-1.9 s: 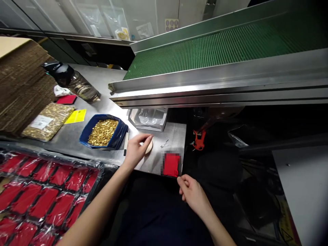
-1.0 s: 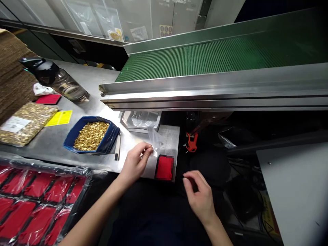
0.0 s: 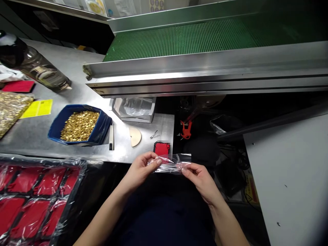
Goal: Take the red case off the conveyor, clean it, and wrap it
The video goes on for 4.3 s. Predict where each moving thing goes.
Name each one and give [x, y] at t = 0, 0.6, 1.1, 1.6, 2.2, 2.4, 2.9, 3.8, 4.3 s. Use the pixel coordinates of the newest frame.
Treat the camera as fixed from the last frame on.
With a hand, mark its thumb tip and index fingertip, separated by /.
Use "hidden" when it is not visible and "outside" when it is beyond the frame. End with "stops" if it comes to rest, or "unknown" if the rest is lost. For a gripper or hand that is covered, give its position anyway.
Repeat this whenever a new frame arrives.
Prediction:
red case with black trim: [162, 150] [162, 150] [162, 150] [162, 150] [161, 149] [172, 147] [163, 166] [168, 160] [171, 157]
clear plastic bag: [173, 164] [177, 163] [162, 164] [151, 179] [149, 165] [153, 164] [159, 158] [162, 155] [168, 151]
left hand: [163, 160]/[160, 163] [176, 178]/[170, 179] [153, 156]/[152, 154] [148, 182]/[142, 177] [142, 160]/[139, 163] [145, 160]/[143, 163] [152, 152]/[151, 154] [163, 165]/[166, 163] [164, 161]/[166, 161]
right hand: [181, 168]/[178, 169] [173, 172]/[179, 179] [177, 173]/[181, 183] [159, 182]/[161, 172] [164, 157]/[163, 158] [178, 151]/[178, 153] [170, 174]/[168, 172] [171, 171]/[169, 167] [174, 167]/[173, 164]

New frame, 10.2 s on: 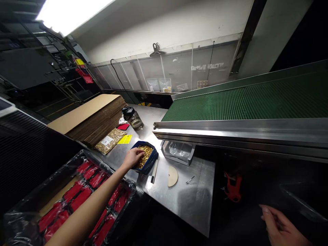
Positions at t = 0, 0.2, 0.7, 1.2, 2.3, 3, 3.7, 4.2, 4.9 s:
small bunch of brass inserts: hidden hidden [152, 161] [203, 209] [210, 227] [213, 229] outside outside [243, 241]
left hand: [145, 152]/[143, 152] [147, 151]/[145, 152] [154, 160]/[155, 162] [204, 207]/[207, 216] [214, 228]/[212, 238] [216, 231]/[215, 244] unknown
right hand: [262, 211]/[263, 210] [263, 211]/[264, 210] [253, 205]/[252, 204] [208, 212]/[202, 208] [212, 226]/[208, 228] [215, 228]/[211, 226] unknown

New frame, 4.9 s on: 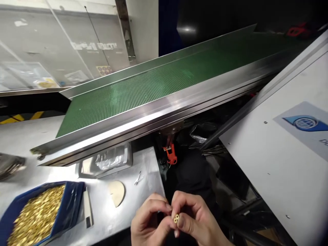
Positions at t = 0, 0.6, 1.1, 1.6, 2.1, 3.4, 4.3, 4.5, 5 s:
small bunch of brass inserts: [176, 219] [171, 245] outside outside outside stops
left hand: [174, 220]/[170, 215] [163, 239]/[165, 244] outside outside outside outside outside outside outside
right hand: [175, 224]/[173, 225] outside outside outside outside outside outside outside outside

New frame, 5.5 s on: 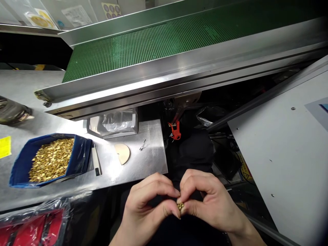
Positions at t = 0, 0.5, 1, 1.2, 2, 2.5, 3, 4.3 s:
small bunch of brass inserts: [180, 206] [184, 208] [186, 209] [184, 205] [181, 197] [183, 201] hidden hidden
left hand: [185, 212]/[180, 200] [191, 221]/[183, 203] [193, 224]/[185, 204] [188, 214]/[183, 201] [181, 199]/[182, 193] [183, 205]/[187, 193] [183, 201]/[187, 197] [173, 194]/[178, 194]
right hand: [177, 220]/[179, 207] [180, 226]/[184, 211] [182, 224]/[186, 214] [181, 216]/[183, 209] [182, 199]/[179, 200] [181, 207]/[181, 204] [180, 205]/[179, 200] [176, 196]/[172, 195]

